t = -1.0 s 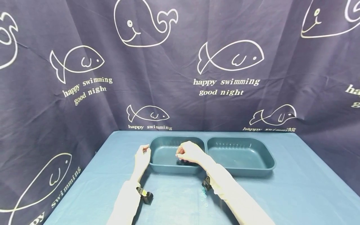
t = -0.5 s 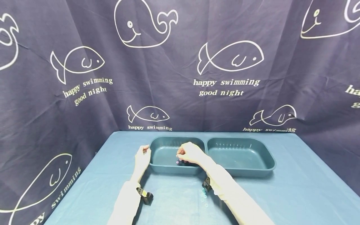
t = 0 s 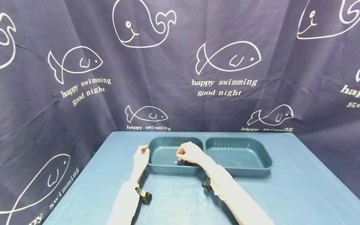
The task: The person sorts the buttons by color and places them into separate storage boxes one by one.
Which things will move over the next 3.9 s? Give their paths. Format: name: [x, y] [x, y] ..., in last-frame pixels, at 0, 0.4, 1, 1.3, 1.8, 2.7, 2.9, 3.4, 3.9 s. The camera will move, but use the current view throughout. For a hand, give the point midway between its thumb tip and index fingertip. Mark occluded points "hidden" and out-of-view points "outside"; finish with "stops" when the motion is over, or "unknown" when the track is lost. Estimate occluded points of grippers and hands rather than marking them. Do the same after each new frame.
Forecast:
right hand: [180, 156] [182, 157] [191, 158] [195, 160] [199, 165] [202, 175] [202, 177] [203, 180] [205, 185]

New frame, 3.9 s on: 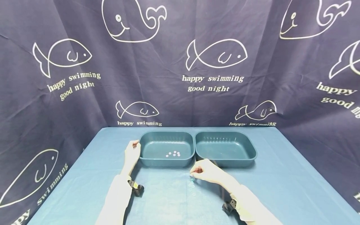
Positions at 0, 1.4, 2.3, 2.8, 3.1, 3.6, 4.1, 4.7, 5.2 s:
small mint green button: [192, 179] [192, 180] [191, 179] [190, 174] [190, 171] [193, 161] [197, 153] [204, 148] [208, 146]
right hand: [195, 176] [196, 181] [196, 180] [196, 176] [196, 172] [198, 163] [202, 156] [208, 150] [212, 147]

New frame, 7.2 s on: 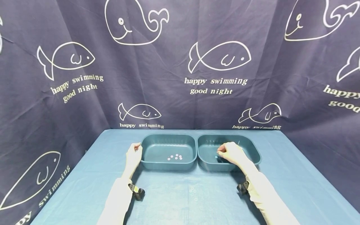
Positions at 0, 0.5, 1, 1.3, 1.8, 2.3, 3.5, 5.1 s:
right hand: [221, 153] [215, 153] [209, 158] [205, 163] [200, 170] [198, 176] [200, 188] [198, 188]

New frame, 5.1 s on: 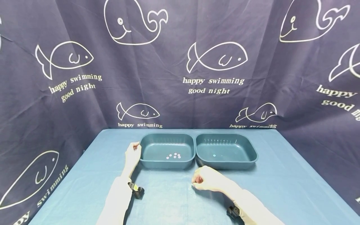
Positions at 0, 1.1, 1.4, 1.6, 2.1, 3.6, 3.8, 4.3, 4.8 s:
small mint green button: [193, 185] [197, 167] [198, 163] [199, 160] [204, 154] [218, 152] [219, 152] [223, 154] [224, 156]
right hand: [197, 186] [201, 168] [202, 164] [204, 162] [208, 156] [221, 153] [223, 153] [227, 154] [229, 154]

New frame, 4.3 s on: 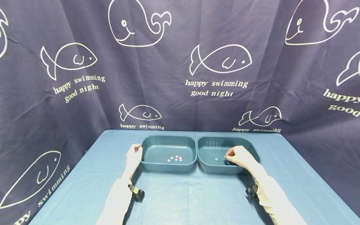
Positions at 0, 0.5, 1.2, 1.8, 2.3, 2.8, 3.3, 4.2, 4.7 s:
right hand: [229, 158] [232, 158] [229, 155] [216, 156] [206, 163] [200, 169] [197, 174] [195, 180] [195, 185]

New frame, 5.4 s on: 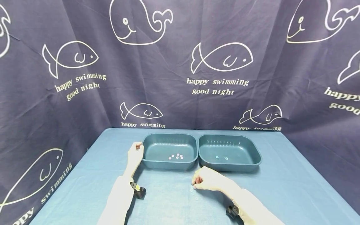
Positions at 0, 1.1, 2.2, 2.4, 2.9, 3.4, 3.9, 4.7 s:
small mint green button: [193, 187] [191, 184] [198, 167] [200, 164] [207, 159] [212, 155] [217, 153] [222, 154]
right hand: [198, 188] [196, 185] [203, 169] [205, 166] [211, 161] [217, 157] [223, 154] [226, 154]

